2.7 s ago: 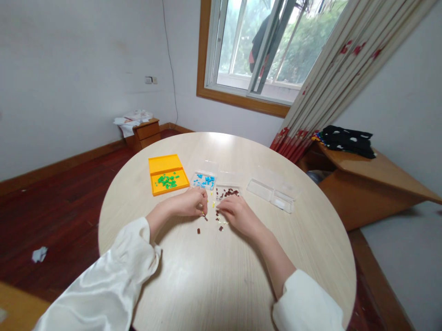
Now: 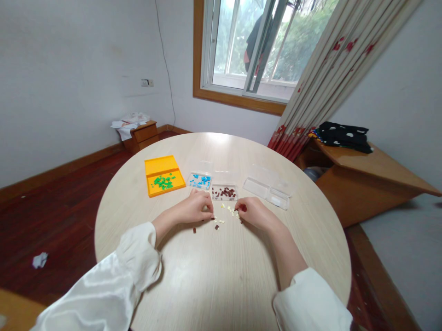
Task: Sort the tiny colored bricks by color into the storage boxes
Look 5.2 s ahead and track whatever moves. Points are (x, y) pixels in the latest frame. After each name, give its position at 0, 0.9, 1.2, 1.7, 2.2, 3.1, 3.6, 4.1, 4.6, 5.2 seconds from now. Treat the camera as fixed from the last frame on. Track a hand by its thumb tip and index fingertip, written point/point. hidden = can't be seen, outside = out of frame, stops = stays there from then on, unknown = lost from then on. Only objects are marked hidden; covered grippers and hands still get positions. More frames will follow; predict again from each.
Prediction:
left hand: (214, 216)/(212, 216) (208, 214)/(209, 219) (208, 211)/(207, 216) (208, 196)/(208, 199) (213, 188)/(214, 183) (204, 200)/(204, 205) (196, 226)/(195, 224) (192, 233)/(195, 234) (197, 221)/(200, 224) (202, 195)/(204, 197)
right hand: (243, 211)/(234, 213) (239, 208)/(236, 214) (239, 208)/(236, 213) (240, 208)/(236, 213) (239, 206)/(235, 212) (239, 203)/(237, 206) (239, 218)/(238, 220) (231, 196)/(227, 196) (221, 230)/(217, 231) (233, 191)/(230, 186)

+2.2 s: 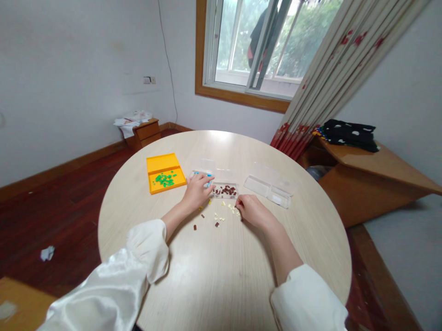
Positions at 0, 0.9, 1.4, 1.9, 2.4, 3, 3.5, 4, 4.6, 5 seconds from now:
left hand: (214, 186)/(215, 181) (205, 198)/(205, 203) (196, 223)/(195, 221) (193, 230)/(196, 231) (197, 219)/(200, 221) (203, 193)/(205, 194) (197, 181)/(198, 181) (196, 180)/(198, 180) (204, 190)/(207, 191) (213, 189)/(216, 188)
right hand: (239, 205)/(236, 210) (239, 201)/(237, 204) (239, 216)/(239, 218) (231, 194)/(228, 194) (221, 227)/(217, 228) (234, 189)/(230, 184) (203, 217)/(201, 221) (206, 215)/(201, 219) (238, 183)/(238, 180) (243, 186)/(241, 179)

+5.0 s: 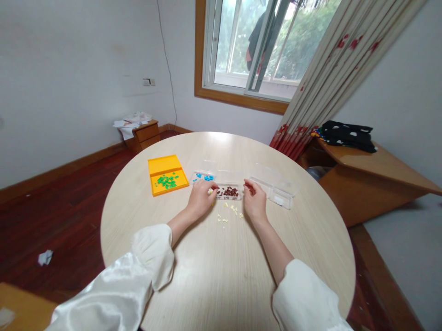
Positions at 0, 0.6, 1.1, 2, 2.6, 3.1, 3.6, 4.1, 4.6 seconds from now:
clear box of brown bricks: (230, 192) (228, 192) (227, 191) (225, 182) (221, 182) stops
empty clear box: (263, 186) (263, 186) (263, 186) (263, 186) (257, 188) (255, 191) (255, 191) (255, 191) (251, 189)
left hand: (215, 190)/(218, 189) (216, 197)/(218, 193) (196, 183)/(199, 180) (195, 184)/(196, 185) (200, 191)/(203, 193) (201, 200)/(207, 203) (207, 202)/(210, 205) (205, 198)/(206, 202) (206, 201)/(207, 206)
right hand: (245, 187)/(242, 180) (237, 196)/(245, 176) (233, 196)/(241, 178) (235, 193)/(228, 186) (251, 198)/(245, 188) (231, 205)/(225, 204) (269, 196)/(263, 191) (273, 211)/(264, 198) (263, 214)/(253, 205)

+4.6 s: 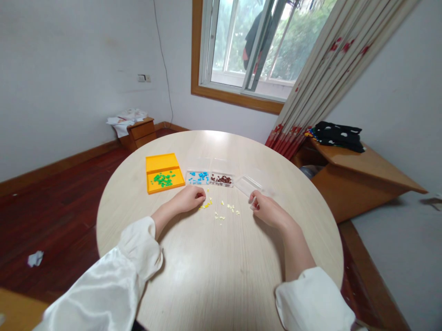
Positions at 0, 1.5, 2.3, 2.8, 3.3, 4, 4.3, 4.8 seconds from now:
left hand: (203, 198)/(205, 203) (200, 205)/(201, 208) (202, 202)/(201, 206) (201, 201)/(201, 204) (201, 196)/(199, 199) (198, 207)/(200, 207) (197, 205)/(198, 207) (198, 204)/(198, 206)
right hand: (259, 211)/(249, 202) (251, 194)/(249, 196) (248, 193)/(244, 191) (266, 200)/(259, 194) (230, 199)/(226, 196) (224, 202)/(221, 204) (236, 197)/(232, 198) (270, 191)/(267, 190)

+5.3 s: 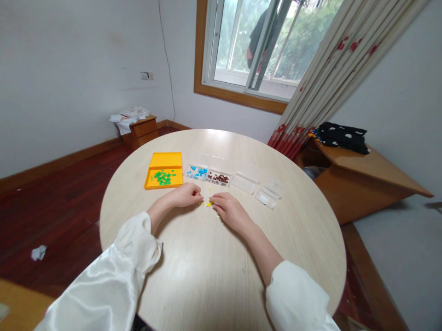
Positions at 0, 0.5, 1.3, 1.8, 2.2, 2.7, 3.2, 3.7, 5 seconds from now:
small yellow bricks: (209, 204) (207, 204) (214, 207) (215, 208) (251, 186) (268, 197) stops
left hand: (204, 200)/(193, 201) (201, 206)/(203, 204) (203, 200)/(204, 203) (204, 200)/(204, 203) (204, 198)/(203, 200) (204, 197)/(203, 199) (213, 192)/(210, 192) (220, 198)/(217, 198) (210, 181)/(208, 183)
right hand: (213, 206)/(206, 202) (210, 207)/(204, 205) (215, 206)/(213, 208) (217, 207)/(214, 209) (252, 188)/(250, 188) (274, 193)/(270, 193) (227, 193)/(222, 187) (219, 197)/(214, 199) (245, 190)/(241, 190)

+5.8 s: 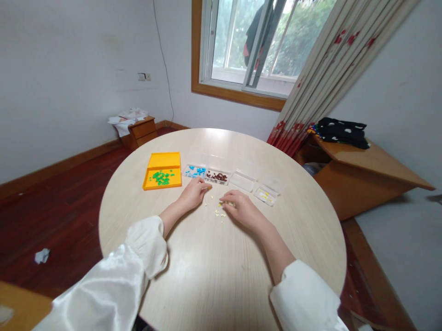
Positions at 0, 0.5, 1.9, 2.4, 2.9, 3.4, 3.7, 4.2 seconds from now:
left hand: (207, 189)/(213, 189) (206, 188)/(209, 190) (205, 187)/(207, 189) (212, 187)/(212, 186) (222, 194)/(220, 194) (220, 194)/(222, 194) (220, 194)/(221, 194) (220, 192)/(225, 191)
right hand: (224, 204)/(218, 203) (223, 206)/(221, 209) (226, 200)/(223, 202) (226, 193)/(223, 195) (220, 195)/(218, 198) (220, 197)/(214, 197) (221, 195)/(216, 196) (226, 194)/(221, 195)

